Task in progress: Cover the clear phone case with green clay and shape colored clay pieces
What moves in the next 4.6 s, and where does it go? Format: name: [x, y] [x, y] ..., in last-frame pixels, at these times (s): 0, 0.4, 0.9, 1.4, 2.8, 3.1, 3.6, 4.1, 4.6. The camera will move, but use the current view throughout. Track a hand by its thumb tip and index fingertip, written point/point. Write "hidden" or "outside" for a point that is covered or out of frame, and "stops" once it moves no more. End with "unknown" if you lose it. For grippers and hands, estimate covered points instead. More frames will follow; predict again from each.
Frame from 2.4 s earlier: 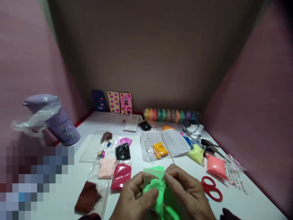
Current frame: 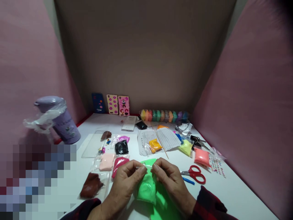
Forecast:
small bag of green clay: [147, 187] [146, 190] [145, 193] [147, 189] [149, 188] [147, 187] [147, 186] [147, 190] [150, 187]
right hand: [153, 165]/[157, 176] [151, 169]/[156, 179] [150, 173]/[153, 182] [152, 169]/[154, 178] [153, 166]/[158, 176] [156, 162]/[156, 174] [155, 164]/[159, 174] [151, 171]/[154, 180] [155, 166]/[158, 175]

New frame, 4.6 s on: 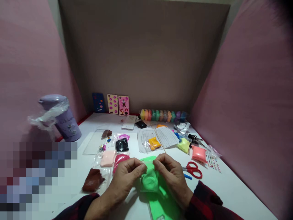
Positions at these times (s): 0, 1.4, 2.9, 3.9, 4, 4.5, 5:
small bag of green clay: [150, 180] [150, 169] [146, 169] [143, 177] [144, 177] [142, 182] [143, 181]
left hand: [146, 166]/[144, 172] [150, 172]/[148, 170] [144, 162]/[144, 172] [145, 166]/[145, 169] [146, 167]/[144, 170] [145, 167]/[143, 171] [144, 163]/[143, 168]
right hand: [154, 161]/[157, 169] [157, 156]/[157, 164] [150, 169]/[149, 169] [152, 164]/[154, 171] [153, 162]/[155, 171] [149, 168]/[150, 171] [150, 166]/[154, 174]

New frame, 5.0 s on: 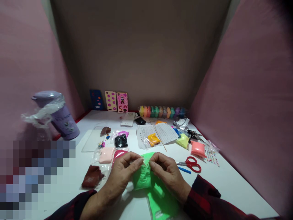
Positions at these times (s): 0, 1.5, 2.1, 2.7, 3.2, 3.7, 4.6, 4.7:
small bag of green clay: [142, 176] [136, 166] [134, 163] [133, 161] [133, 161] [135, 167] [147, 172] [147, 172]
phone case covered in green clay: [158, 188] [158, 188] [158, 188] [151, 177] [151, 171] [151, 172] [153, 187] [153, 187]
left hand: [143, 159]/[142, 164] [132, 150]/[131, 155] [131, 146]/[129, 151] [129, 146]/[127, 150] [129, 146]/[127, 149] [132, 149]/[130, 155] [136, 160]/[137, 157] [137, 161]/[138, 159]
right hand: [150, 162]/[153, 169] [163, 152]/[157, 159] [156, 158]/[155, 169] [149, 219]/[148, 202] [146, 215]/[148, 197] [150, 195]/[148, 191] [146, 173]/[148, 175] [147, 174]/[149, 176]

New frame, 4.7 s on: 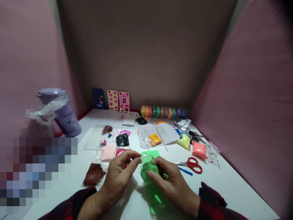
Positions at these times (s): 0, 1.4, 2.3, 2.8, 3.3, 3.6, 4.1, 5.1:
small bag of green clay: [149, 170] [147, 165] [146, 159] [142, 153] [135, 142] stops
left hand: [139, 159]/[140, 158] [139, 152]/[138, 163] [147, 165]/[142, 166] [144, 157]/[141, 165] [134, 155]/[133, 151] [134, 157]/[138, 159] [138, 153]/[141, 159] [149, 153]/[152, 158]
right hand: [149, 172]/[151, 175] [154, 163]/[154, 170] [151, 169]/[159, 176] [156, 158]/[157, 167] [159, 156]/[158, 164] [164, 146]/[162, 153] [161, 144]/[159, 147] [155, 141]/[153, 142]

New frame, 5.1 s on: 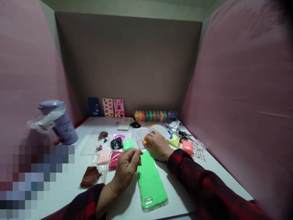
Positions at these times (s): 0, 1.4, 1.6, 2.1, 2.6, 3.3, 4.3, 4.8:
small bag of orange clay: [146, 141] [139, 148] [138, 149] [138, 150] [139, 150] [139, 151] stops
left hand: [140, 152]/[143, 157] [136, 151]/[135, 150] [134, 149]/[134, 151] [133, 150]/[132, 153] stops
right hand: [147, 142]/[146, 144] [141, 150]/[140, 149] [140, 152]/[139, 151] [141, 153]/[139, 152] [141, 153]/[140, 152] [140, 154]/[140, 153] stops

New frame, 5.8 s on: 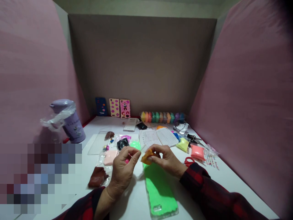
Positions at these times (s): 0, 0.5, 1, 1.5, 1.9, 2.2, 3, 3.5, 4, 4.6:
right hand: [148, 157]/[147, 157] [148, 158]/[147, 157] [147, 160]/[145, 158] [148, 161]/[145, 160] [149, 163]/[145, 162] [148, 165]/[144, 164] [148, 157]/[147, 157] [149, 156]/[148, 155] stops

